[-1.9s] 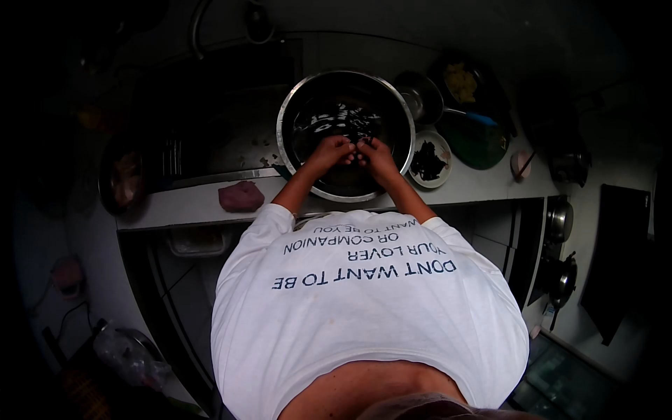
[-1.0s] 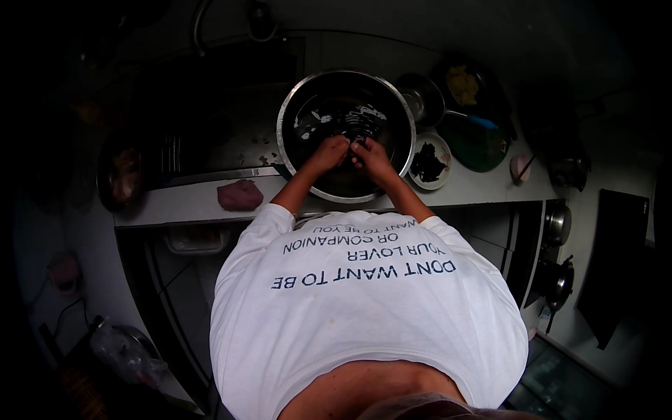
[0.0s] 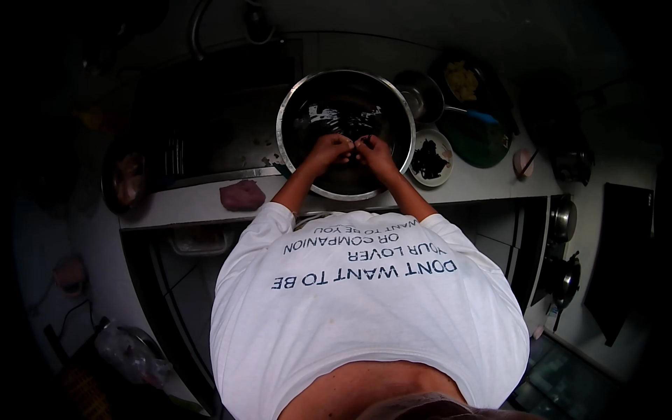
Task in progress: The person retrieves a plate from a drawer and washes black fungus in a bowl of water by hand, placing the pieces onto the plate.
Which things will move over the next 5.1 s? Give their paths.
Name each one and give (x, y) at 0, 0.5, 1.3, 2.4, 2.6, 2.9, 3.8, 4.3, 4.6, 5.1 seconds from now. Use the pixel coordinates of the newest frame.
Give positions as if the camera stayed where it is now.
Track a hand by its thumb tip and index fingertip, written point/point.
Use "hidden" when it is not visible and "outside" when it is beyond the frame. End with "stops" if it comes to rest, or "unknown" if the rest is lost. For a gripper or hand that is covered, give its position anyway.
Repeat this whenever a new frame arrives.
black fungus piece: (354, 148) (355, 150) (370, 140) (358, 143) (356, 139) (352, 141) (353, 143) (354, 145) (354, 139) (352, 145)
left hand: (351, 144)/(351, 146) (350, 150)/(349, 153) (346, 163)/(346, 158) (344, 139)/(344, 134) (349, 145)/(349, 139) (348, 145)/(348, 137) (348, 139)/(350, 138) (351, 145)/(354, 140) (345, 141)/(348, 136) (347, 138)/(349, 138)
right hand: (356, 142)/(356, 144) (357, 145)/(356, 147) (381, 135)/(372, 130) (375, 141)/(372, 140) (365, 138)/(362, 139) (357, 142)/(356, 138) (359, 136)/(359, 136) (359, 140)/(362, 135) (363, 140)/(361, 136) (358, 142)/(356, 141)

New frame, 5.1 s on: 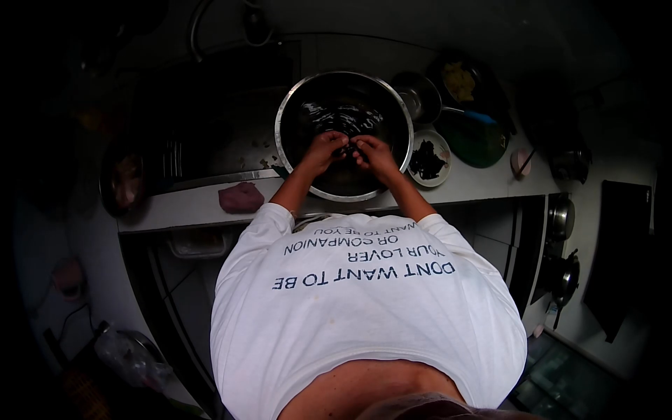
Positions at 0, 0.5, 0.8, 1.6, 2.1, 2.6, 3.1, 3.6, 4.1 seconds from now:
black fungus piece: (351, 146) (350, 147) (408, 141) hidden hidden hidden hidden hidden hidden
left hand: (345, 140)/(347, 139) (346, 141)/(345, 143) (332, 130)/(336, 136) (346, 145)/(347, 138) (347, 139)/(346, 141) (344, 142)/(345, 145) stops
right hand: (357, 143)/(355, 143) (353, 149)/(353, 149) (407, 135)/(407, 132) (358, 142)/(357, 133) (362, 135)/(361, 142) (354, 146)/(353, 143) (353, 141)/(353, 145) (357, 140)/(352, 145) (354, 142)/(349, 150)

